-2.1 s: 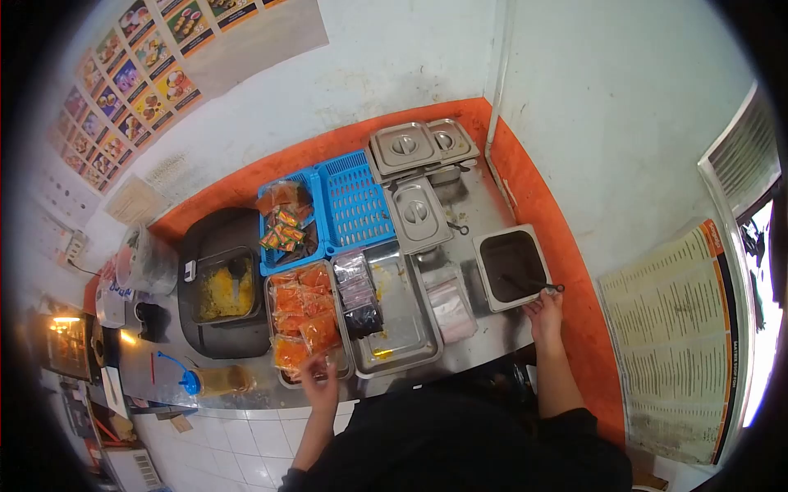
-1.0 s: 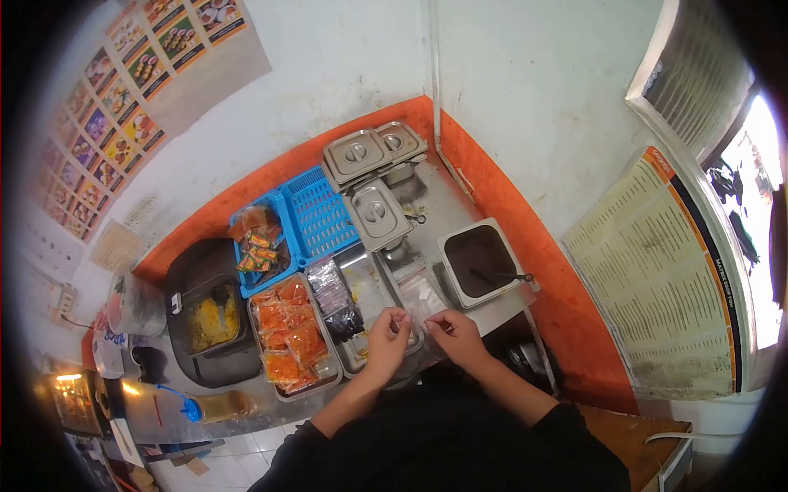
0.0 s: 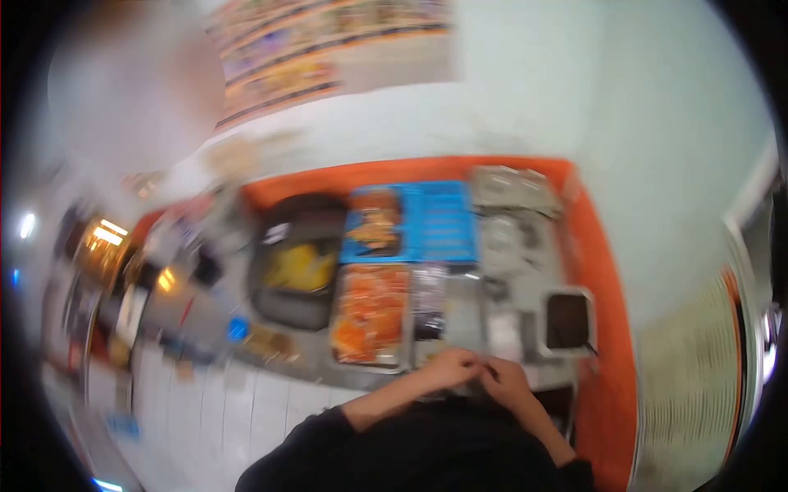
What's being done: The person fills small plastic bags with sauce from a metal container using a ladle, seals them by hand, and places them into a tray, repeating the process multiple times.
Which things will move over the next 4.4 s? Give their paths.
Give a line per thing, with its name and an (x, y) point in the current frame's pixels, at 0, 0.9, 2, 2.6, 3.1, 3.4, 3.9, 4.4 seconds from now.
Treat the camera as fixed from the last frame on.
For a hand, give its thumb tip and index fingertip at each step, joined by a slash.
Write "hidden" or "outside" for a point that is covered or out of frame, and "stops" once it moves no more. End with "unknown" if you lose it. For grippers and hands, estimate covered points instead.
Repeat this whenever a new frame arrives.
black ladle: (582, 343) (582, 343) (579, 347) (575, 349) (611, 332) (604, 332) (595, 345) (598, 332)
small clear zip bag: (481, 367) (525, 358) (496, 336) (536, 313) (560, 311) (570, 313) stops
left hand: (481, 369)/(479, 366) (513, 369)/(503, 366) (495, 349)/(496, 317) (536, 322)/(539, 291) (560, 318)/(567, 293) (569, 323)/(576, 296) (570, 321)/(576, 296) (563, 321)/(570, 294)
right hand: (479, 371)/(484, 366) (523, 360)/(522, 342) (590, 357)/(590, 355) (586, 368)/(582, 363) (624, 376)/(621, 371) (621, 372)/(619, 366) (607, 378)/(607, 372) (610, 373)/(608, 368)

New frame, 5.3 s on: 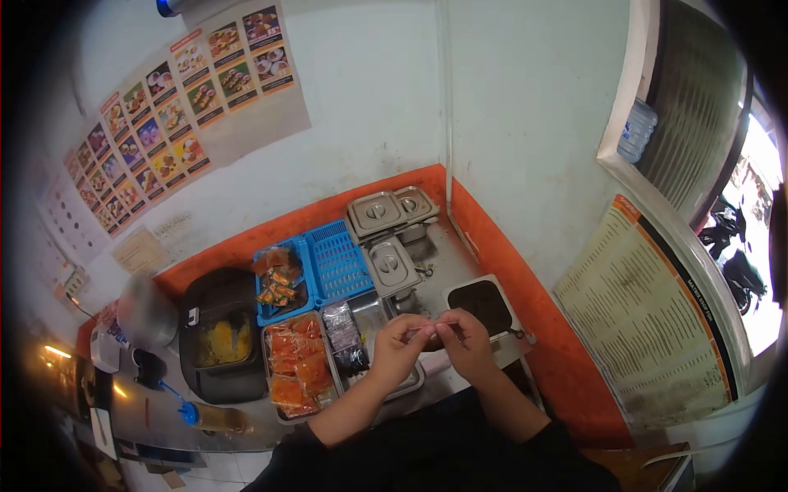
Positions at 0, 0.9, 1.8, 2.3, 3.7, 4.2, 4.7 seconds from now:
black ladle: (497, 330) (497, 330) (497, 330) (497, 330) (497, 330) (497, 330) (478, 329)
small clear zip bag: (433, 337) (397, 391) (364, 295) (364, 302) stops
small clear zip bag: hidden (419, 337) (424, 337) (415, 347) (425, 359) (442, 352) (421, 336)
left hand: (431, 331)/(432, 324) (392, 384)/(392, 382) (357, 284)/(347, 271) (404, 360)/(406, 357) (427, 359)/(418, 363) (440, 369)/(445, 338) (440, 354)/(420, 315)
right hand: (438, 330)/(437, 323) (399, 381)/(398, 378) (431, 359)/(430, 354) (418, 342)/(420, 337) (438, 358)/(428, 348) (460, 359)/(463, 350) (485, 338)/(487, 334)

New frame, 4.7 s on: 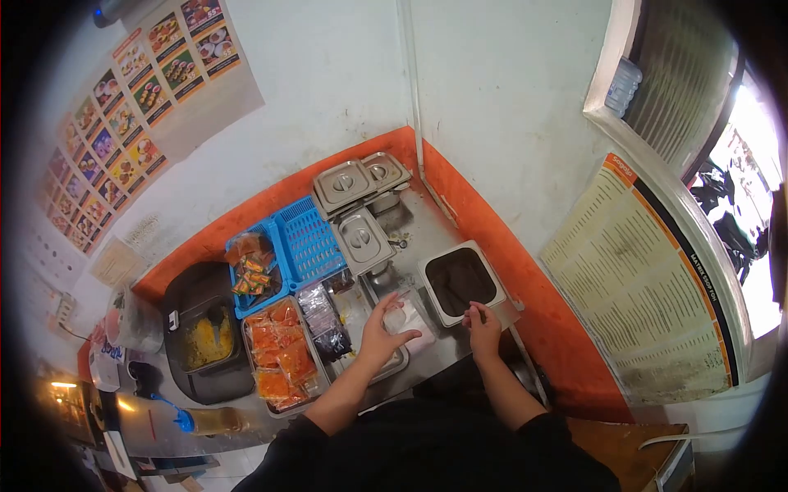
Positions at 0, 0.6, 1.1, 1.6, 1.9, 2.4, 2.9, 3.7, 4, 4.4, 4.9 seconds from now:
black ladle: (462, 299) (489, 293) (499, 273) (485, 293) (492, 274) (485, 287) (480, 297) stops
small clear zip bag: (396, 319) (424, 274) (451, 271) (449, 272) (451, 273) (440, 312) (417, 325) (380, 359) (378, 374) (340, 281) (336, 278)
left hand: (419, 335)/(395, 295) (445, 282)/(430, 258) (471, 280)/(460, 258) (468, 275)/(458, 254) (470, 274)/(459, 250) (445, 291)/(462, 279) (414, 317)/(416, 307) (375, 356)/(374, 352) (369, 372)/(371, 369) (340, 281)/(339, 280) (324, 283)/(309, 273)
right hand: (470, 309)/(471, 305) (520, 310)/(516, 307) (542, 302)/(537, 296) (518, 317)/(514, 313) (530, 306)/(526, 300) (476, 298)/(479, 287) (425, 312)/(424, 306) (385, 350)/(383, 345) (385, 369)/(382, 363) (411, 353)/(410, 345) (411, 323)/(413, 319)

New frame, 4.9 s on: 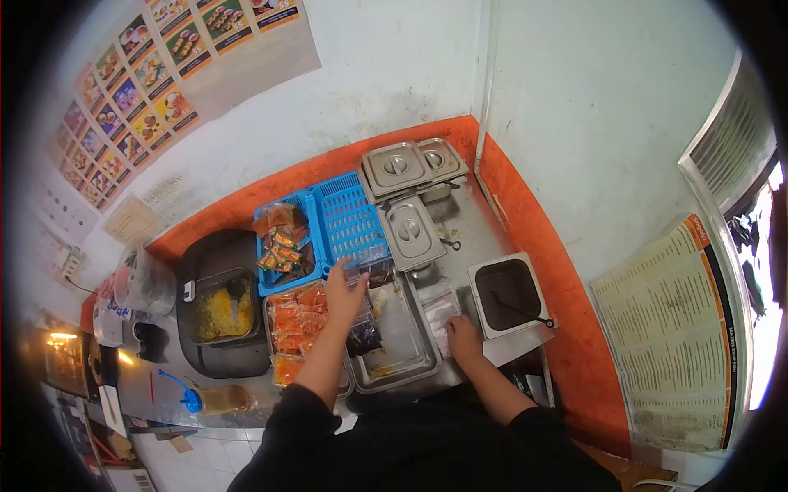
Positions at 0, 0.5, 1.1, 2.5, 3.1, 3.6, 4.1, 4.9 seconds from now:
black ladle: (522, 314) (522, 314) (522, 314) (522, 314) (507, 317) (538, 313) (548, 293) (541, 297)
small clear zip bag: (443, 319) (437, 339) (441, 368) (448, 334) (442, 314) (481, 279) (501, 280) (496, 283)
left hand: (365, 275)/(350, 262) (429, 350)/(436, 352) (444, 367)/(440, 376) (454, 353)/(454, 316) (453, 327)/(440, 290) (489, 291)/(482, 257) (507, 291)/(505, 262) (502, 291)/(502, 263)
right hand: (448, 328)/(450, 323) (443, 331)/(444, 326) (443, 368)/(446, 362) (553, 330)/(554, 327) (519, 331)/(517, 327) (562, 344)/(558, 340) (583, 335)/(580, 328) (572, 339)/(571, 333)

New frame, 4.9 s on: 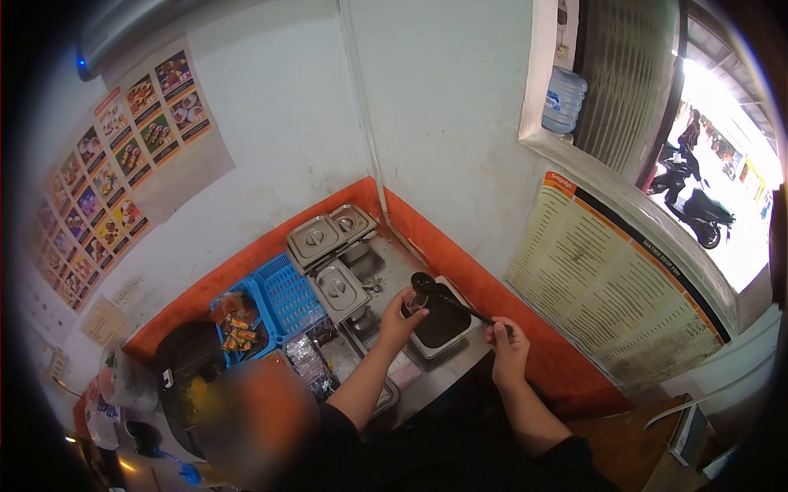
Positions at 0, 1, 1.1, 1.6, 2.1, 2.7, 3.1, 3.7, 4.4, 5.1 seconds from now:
black ladle: (461, 305) (462, 325) stops
small clear zip bag: (414, 306) (406, 344) (405, 346) (403, 349) (375, 377) (336, 381) (316, 325) stops
small clear zip bag: hidden hidden hidden hidden hidden (379, 353) (379, 353) (378, 366) (379, 388) (390, 388)
left hand: (424, 312)/(414, 288) (397, 338)/(399, 331) (398, 340)/(400, 336) (387, 349)/(390, 341) (368, 375)/(365, 373) (335, 379)/(335, 375) (314, 327)/(313, 326) (366, 378)/(364, 374) (386, 383)/(384, 390) (390, 392)/(388, 400)
right hand: (496, 327)/(493, 322) (413, 335)/(414, 330) (412, 335)/(411, 331) (414, 337)/(406, 338) (380, 368)/(381, 364) (381, 392)/(378, 381) (404, 385)/(404, 379) (388, 357)/(390, 355) (387, 396)/(389, 387) (401, 379)/(407, 379)

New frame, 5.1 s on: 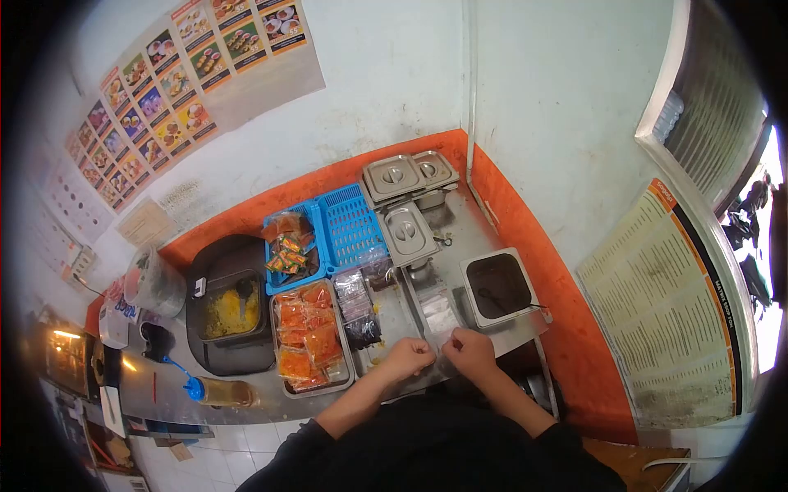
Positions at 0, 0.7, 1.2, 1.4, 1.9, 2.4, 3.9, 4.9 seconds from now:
black ladle: (512, 304) (512, 304) (511, 303) (518, 304) (505, 311) (537, 286) (532, 280) (533, 309)
small clear zip bag: (440, 349) (457, 341) (433, 325) (428, 322) (441, 295) (477, 270) (484, 270) (479, 317)
left hand: (435, 352)/(430, 360) (452, 353)/(464, 325) (445, 340)/(429, 303) (439, 335)/(425, 304) (448, 305)/(436, 276) (482, 279)/(478, 252) (491, 277)/(486, 249) (473, 307)/(476, 300)
right hand: (450, 342)/(455, 344) (454, 350)/(452, 339) (530, 306)/(533, 305) (534, 311)/(536, 312) (519, 321)/(515, 320) (563, 318)/(559, 314) (554, 311)/(550, 308) (484, 305)/(484, 301)

